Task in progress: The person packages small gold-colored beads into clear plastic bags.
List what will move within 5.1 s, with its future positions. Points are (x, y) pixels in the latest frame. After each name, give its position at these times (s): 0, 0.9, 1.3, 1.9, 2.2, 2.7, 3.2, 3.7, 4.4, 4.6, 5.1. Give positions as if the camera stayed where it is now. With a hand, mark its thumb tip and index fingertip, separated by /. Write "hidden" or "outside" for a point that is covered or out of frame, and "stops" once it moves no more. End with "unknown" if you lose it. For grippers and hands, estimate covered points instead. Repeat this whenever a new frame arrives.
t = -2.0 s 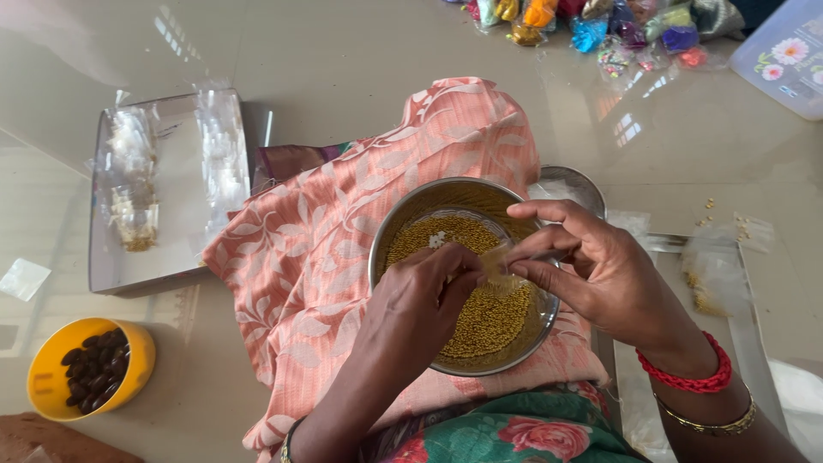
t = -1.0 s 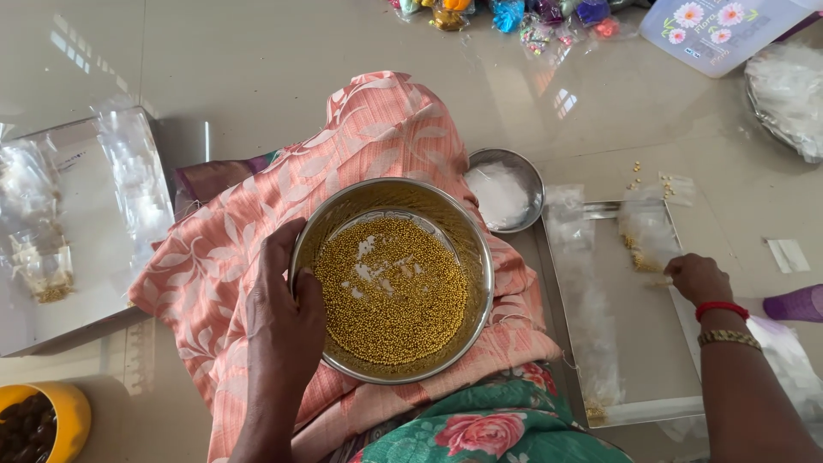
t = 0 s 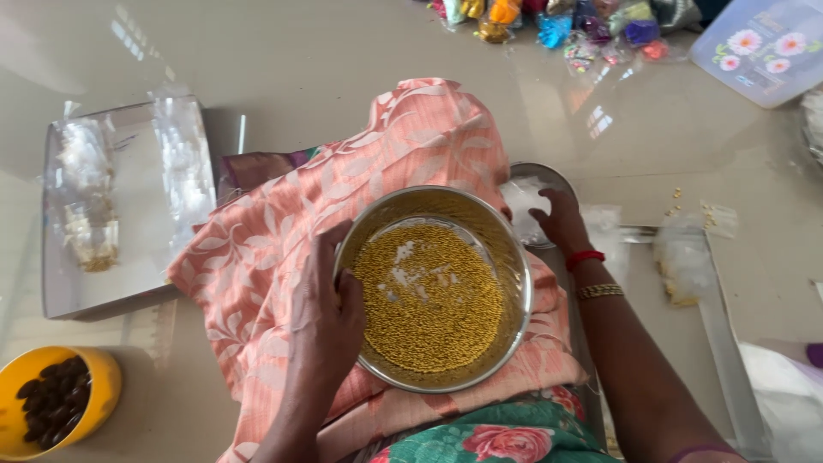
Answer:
small clear plastic bag: hidden (535, 199) (508, 190) (435, 246) (438, 248) (431, 265) (436, 264) (429, 254) (401, 260) (406, 259) (411, 263)
small clear plastic bag: hidden hidden hidden (455, 259) (465, 278) (439, 250) stops
left hand: (345, 275)/(349, 230) (344, 281)/(343, 232) (391, 263)/(376, 214) (402, 261)/(400, 260) (405, 263)/(400, 268) (426, 273)/(401, 284) (445, 288)/(427, 253) (408, 286)/(414, 242) (372, 282)/(387, 241) (381, 284)/(391, 242) (398, 290)/(396, 248)
right hand: (534, 209)/(541, 193) (558, 196)/(560, 192) (555, 181)/(557, 162) (499, 231)/(500, 222) (479, 238)/(473, 218) (469, 292)/(455, 258) (466, 299)/(451, 276) (447, 324)/(411, 288) (450, 303)/(436, 285) (442, 343)/(422, 309) (454, 335)/(434, 325)

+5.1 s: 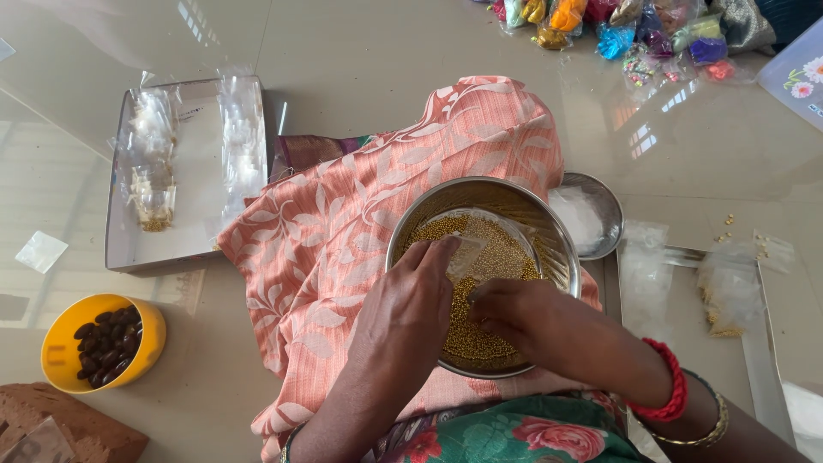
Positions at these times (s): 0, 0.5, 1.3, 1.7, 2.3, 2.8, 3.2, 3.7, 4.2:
small clear plastic bag: (464, 256) (470, 260) (490, 274) (487, 273) (488, 271) (501, 263) (504, 253) (724, 256) (712, 335)
left hand: (449, 281)/(451, 240) (452, 285)/(455, 246) (482, 295)/(479, 259) (480, 289)/(474, 267) (467, 277)/(481, 248) (491, 282)/(474, 235) (474, 264)/(472, 242) (422, 242)/(401, 201) (419, 243)/(405, 208)
right hand: (492, 333)/(472, 321) (517, 320)/(492, 314) (492, 266)/(482, 247) (483, 261)/(482, 250) (508, 283)/(484, 253) (525, 262)/(515, 246) (548, 256)/(530, 226) (740, 254)/(731, 250) (729, 342)/(724, 340)

